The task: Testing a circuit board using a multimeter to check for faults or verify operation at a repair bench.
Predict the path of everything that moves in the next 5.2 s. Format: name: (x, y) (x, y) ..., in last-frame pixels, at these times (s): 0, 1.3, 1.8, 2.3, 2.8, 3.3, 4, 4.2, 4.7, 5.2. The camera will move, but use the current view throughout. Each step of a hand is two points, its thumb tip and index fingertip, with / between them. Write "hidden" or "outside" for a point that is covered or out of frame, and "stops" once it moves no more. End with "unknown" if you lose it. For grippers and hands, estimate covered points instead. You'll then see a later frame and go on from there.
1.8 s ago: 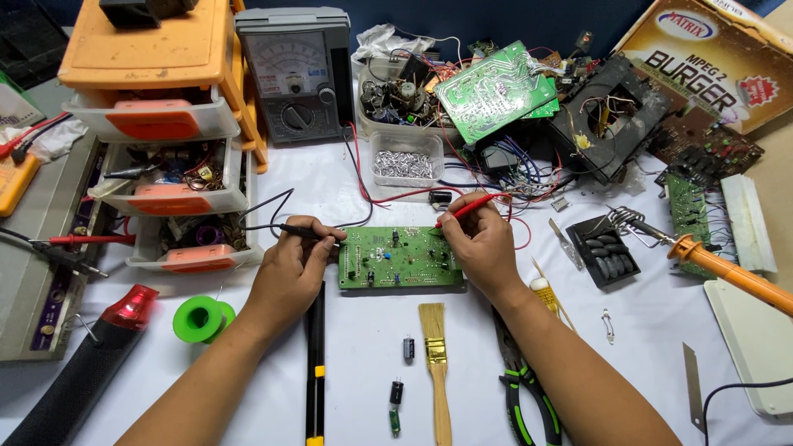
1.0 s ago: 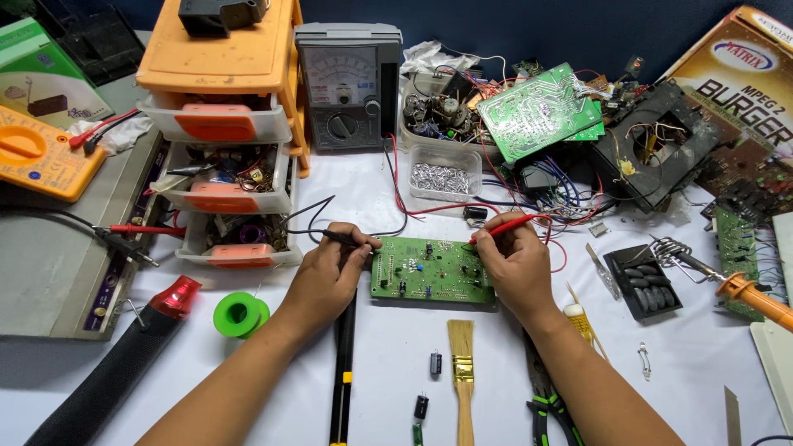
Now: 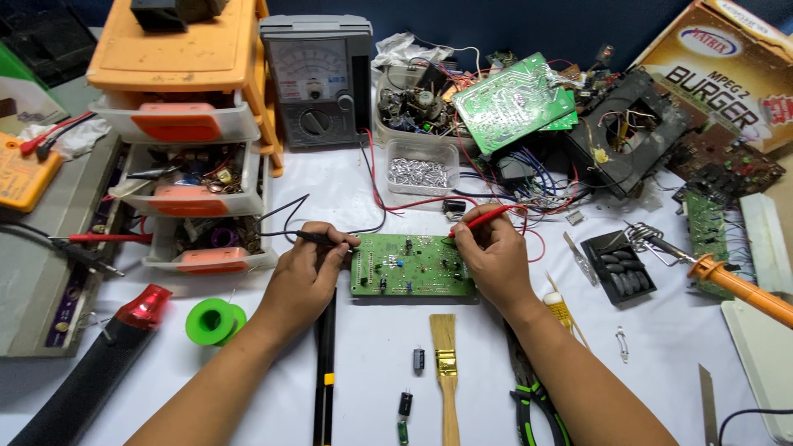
red multimeter probe: (482, 219) (497, 217) (495, 217) (495, 215) (494, 215) (494, 217) (462, 237) stops
right hand: (461, 226)/(463, 222) (476, 228)/(479, 222) (473, 227)/(476, 221) (473, 226)/(476, 221) (472, 228)/(475, 220) (469, 226)/(473, 218) (441, 250)/(440, 240) stops

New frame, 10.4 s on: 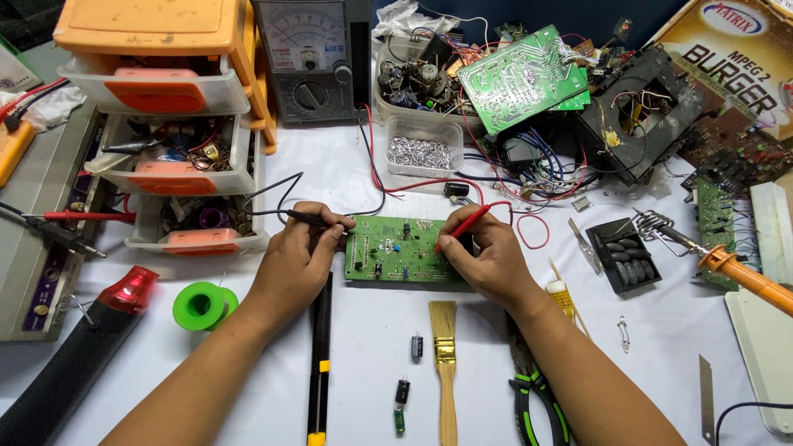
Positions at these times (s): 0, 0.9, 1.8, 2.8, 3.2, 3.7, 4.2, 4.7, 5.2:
red multimeter probe: (466, 224) (462, 224) (464, 222) (463, 221) (467, 221) (463, 223) (444, 241) stops
right hand: (443, 235)/(443, 228) (440, 236)/(440, 228) (440, 236)/(441, 228) (440, 235)/(442, 228) (440, 233)/(443, 224) (435, 228)/(424, 223) (425, 245)/(415, 235) stops

